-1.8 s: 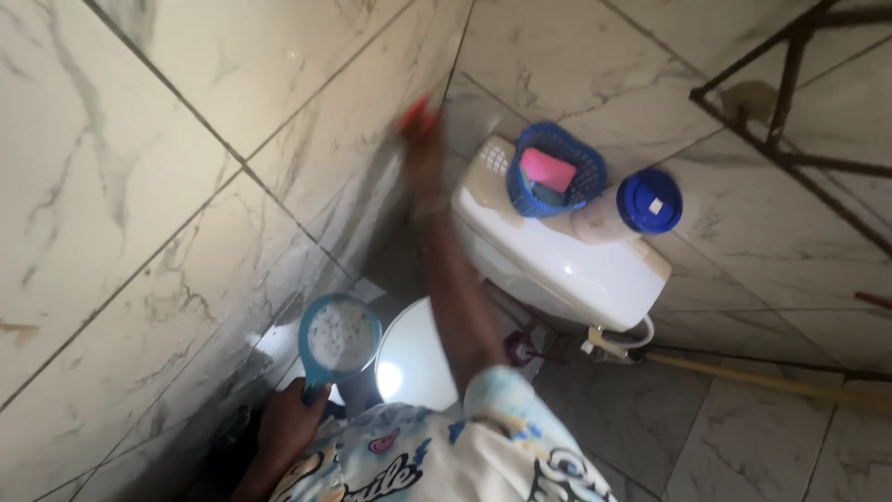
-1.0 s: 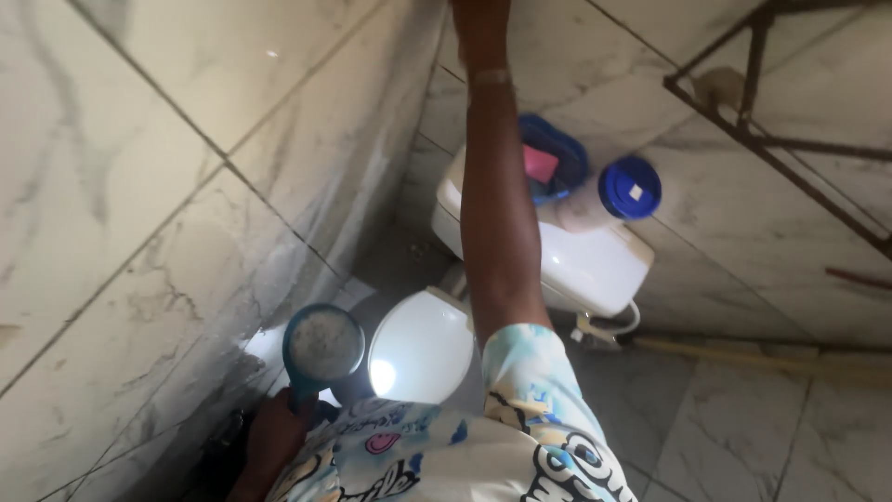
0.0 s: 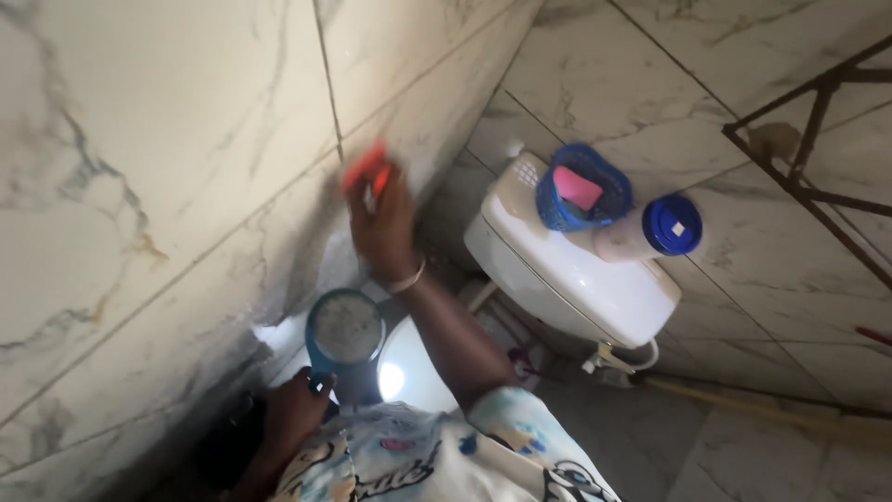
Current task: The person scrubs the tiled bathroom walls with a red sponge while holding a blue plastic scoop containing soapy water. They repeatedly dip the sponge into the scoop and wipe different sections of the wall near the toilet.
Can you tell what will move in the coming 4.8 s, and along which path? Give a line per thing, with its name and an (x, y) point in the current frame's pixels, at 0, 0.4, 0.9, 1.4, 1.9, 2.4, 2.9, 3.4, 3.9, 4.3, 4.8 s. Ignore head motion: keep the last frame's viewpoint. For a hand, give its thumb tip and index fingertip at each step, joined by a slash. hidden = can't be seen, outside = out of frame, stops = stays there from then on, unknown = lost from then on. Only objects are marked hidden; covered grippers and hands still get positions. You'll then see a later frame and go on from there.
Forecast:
red scrubbing sponge brush: (367, 169) (359, 134) (418, 84) (450, 56) (448, 94) (447, 124) (446, 148) (323, 310) (285, 407) (276, 427) (278, 430)
blue plastic scoop: (346, 329) (346, 331) (339, 334) (337, 330) (341, 332) (340, 325) (339, 338) (312, 363) (289, 391) (272, 430) (282, 430)
left hand: (330, 373)/(315, 380) (332, 376)/(315, 381) (325, 382)/(312, 386) (323, 379)/(305, 384) (327, 378)/(309, 381) (326, 376)/(312, 377) (325, 381)/(308, 383) (309, 421)/(294, 424) (293, 450)/(280, 454) (271, 487)/(259, 481) (269, 490)/(263, 490)
right hand: (349, 171)/(367, 157) (340, 167)/(367, 159) (394, 123)/(421, 108) (427, 94)/(454, 82) (455, 84)/(469, 71) (474, 44)/(486, 40) (431, 143)/(438, 143) (317, 329)/(321, 321) (298, 423)/(294, 409) (291, 444)/(289, 426) (287, 450)/(282, 434)

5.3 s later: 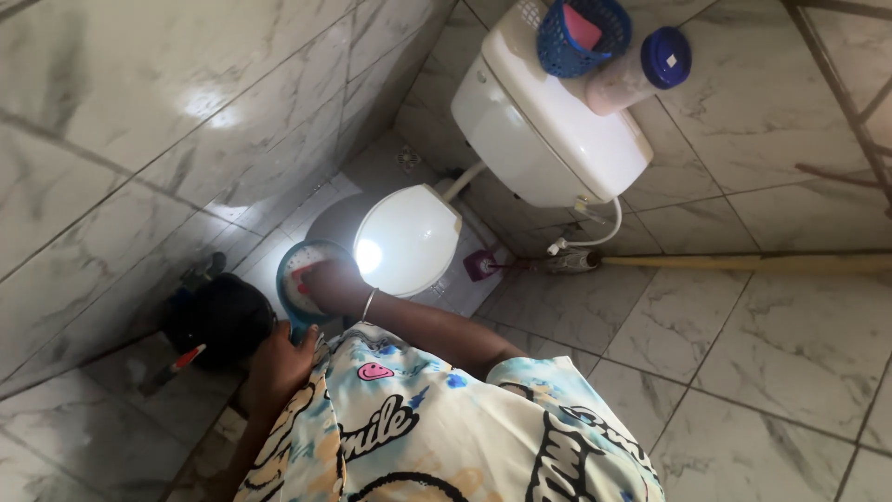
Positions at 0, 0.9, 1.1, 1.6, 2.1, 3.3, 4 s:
red scrubbing sponge brush: (305, 278) (307, 262) (309, 261) (283, 272) (217, 388) (12, 336) outside
blue plastic scoop: (315, 279) (323, 263) (324, 262) (291, 259) (241, 337) (187, 371) (186, 375)
left hand: (314, 329)/(296, 333) (328, 309)/(312, 319) (329, 308)/(315, 319) (311, 311)/(299, 316) (279, 373)/(273, 374) (230, 396)/(233, 403) (226, 401)/(234, 410)
right hand: (315, 296)/(310, 284) (327, 274)/(320, 265) (327, 272)/(319, 265) (303, 294)/(296, 288) (235, 394)/(233, 392) (17, 353)/(23, 351) (19, 355)/(25, 355)

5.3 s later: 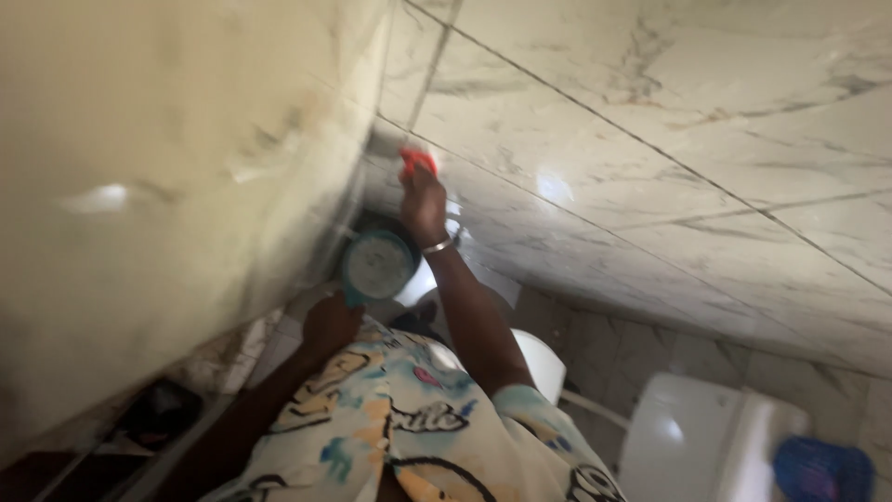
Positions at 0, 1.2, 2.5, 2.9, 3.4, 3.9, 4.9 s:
red scrubbing sponge brush: (420, 162) (418, 177) (432, 175) (421, 190) (446, 202) (453, 214) (485, 225)
blue plastic scoop: (376, 265) (383, 265) (375, 263) (377, 258) (384, 259) (389, 257) (400, 246)
left hand: (363, 306)/(348, 309) (368, 307)/(354, 310) (361, 307)/(349, 312) (364, 307)/(354, 311) (367, 306)/(353, 305) (371, 297)/(363, 300) (381, 293)/(367, 293)
right hand: (409, 176)/(404, 163) (400, 188)/(400, 174) (417, 179)/(414, 182) (415, 193)/(418, 199) (435, 202)/(432, 205) (449, 215)/(444, 214) (478, 233)/(474, 233)

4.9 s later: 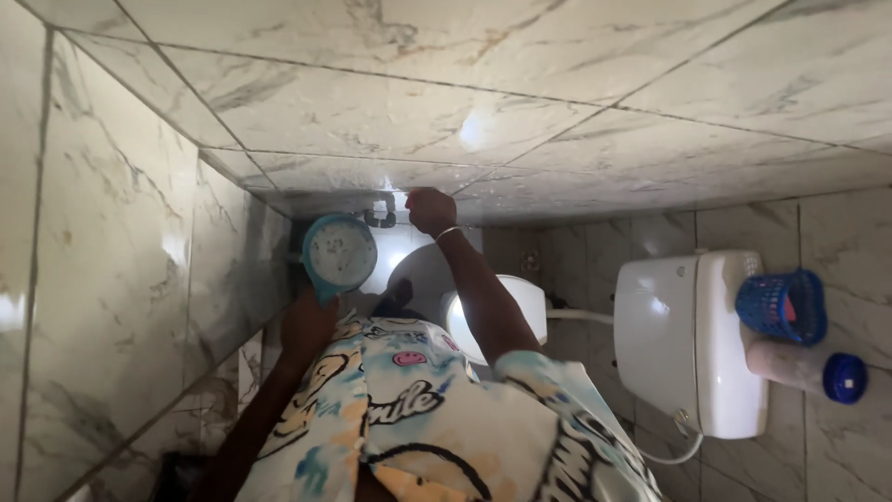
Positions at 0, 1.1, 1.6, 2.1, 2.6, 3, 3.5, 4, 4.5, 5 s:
red scrubbing sponge brush: (414, 198) (426, 201) (416, 201) (385, 208) (373, 198) (351, 204) (338, 191) (301, 182) (269, 160) (468, 189)
blue plastic scoop: (339, 252) (342, 247) (333, 242) (336, 254) (322, 257) (314, 270) (312, 269) (309, 285) (304, 290) (304, 290)
left hand: (338, 304)/(327, 308) (339, 296)/(322, 301) (336, 303)/(325, 308) (333, 302)/(324, 306) (326, 308)/(315, 317) (318, 314)/(306, 326) (314, 312)/(301, 321) (315, 328)/(302, 340) (309, 335)/(295, 347) (304, 336)/(290, 343)
right hand: (410, 208)/(407, 209) (426, 208)/(422, 210) (413, 210)/(409, 211) (381, 214)/(378, 211) (363, 207)/(360, 206) (342, 205)/(338, 204) (326, 195)/(322, 193) (288, 187)/(286, 185) (258, 179)/(264, 181) (440, 189)/(440, 191)

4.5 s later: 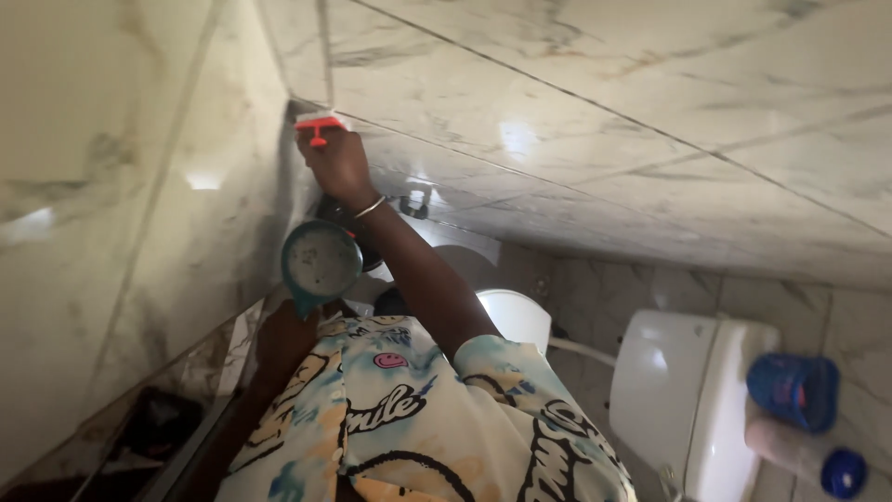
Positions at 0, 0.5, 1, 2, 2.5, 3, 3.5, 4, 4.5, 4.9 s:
red scrubbing sponge brush: (321, 125) (503, 199) (402, 169) (478, 201) (374, 239) (391, 271) (422, 282) (452, 303) (475, 296) (461, 312)
blue plastic scoop: (322, 262) (322, 263) (307, 256) (325, 259) (358, 253) (398, 291) (421, 294) (441, 299) (430, 299) (450, 303)
left hand: (318, 309)/(300, 318) (314, 309)/(297, 313) (305, 306)/(286, 305) (314, 312)/(296, 301) (342, 302)/(327, 292) (373, 322)/(357, 312) (397, 326)/(378, 320) (421, 334)/(401, 329) (417, 338)/(395, 335) (434, 339)/(414, 333)
right hand: (305, 142)/(310, 146) (476, 191)/(474, 194) (394, 174)/(390, 165) (458, 192)/(456, 190) (368, 261)/(361, 252) (375, 286)/(383, 287) (400, 301)/(405, 302) (438, 319)/(433, 308) (459, 314)/(461, 305) (452, 328)/(453, 331)

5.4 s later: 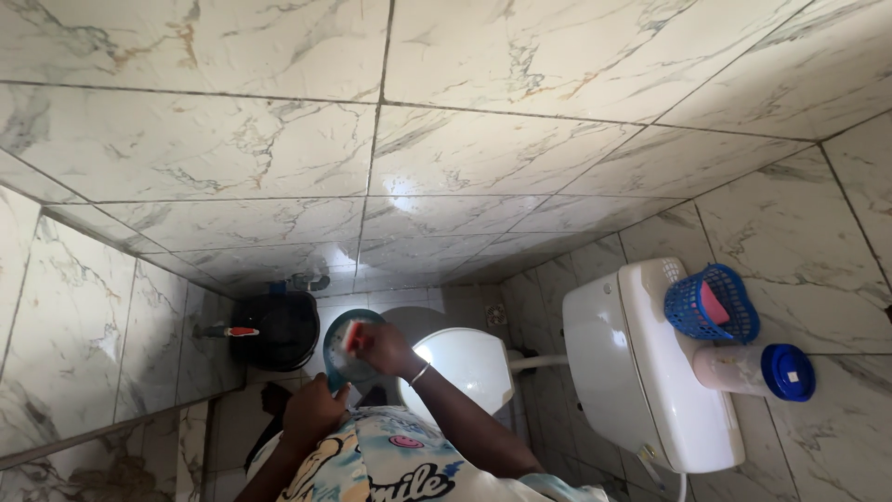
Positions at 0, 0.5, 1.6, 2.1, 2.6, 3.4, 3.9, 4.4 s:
red scrubbing sponge brush: (354, 336) (460, 235) (521, 222) (435, 211) (422, 224) (432, 227) (472, 226) (332, 248)
blue plastic scoop: (357, 346) (343, 339) (319, 327) (337, 296) (331, 306) (314, 307) stops
left hand: (348, 386)/(329, 392) (332, 382)/(313, 388) (304, 363)/(293, 373) (322, 337)/(306, 339) (317, 343)/(303, 350) (303, 349)/(288, 366) (297, 356)/(280, 367) (299, 351)/(283, 361)
right hand: (351, 354)/(353, 342) (466, 241)/(452, 242) (514, 221)/(510, 224) (440, 214)/(428, 213) (417, 228)/(413, 218) (436, 229)/(428, 219) (472, 230)/(472, 221) (344, 251)/(341, 248)

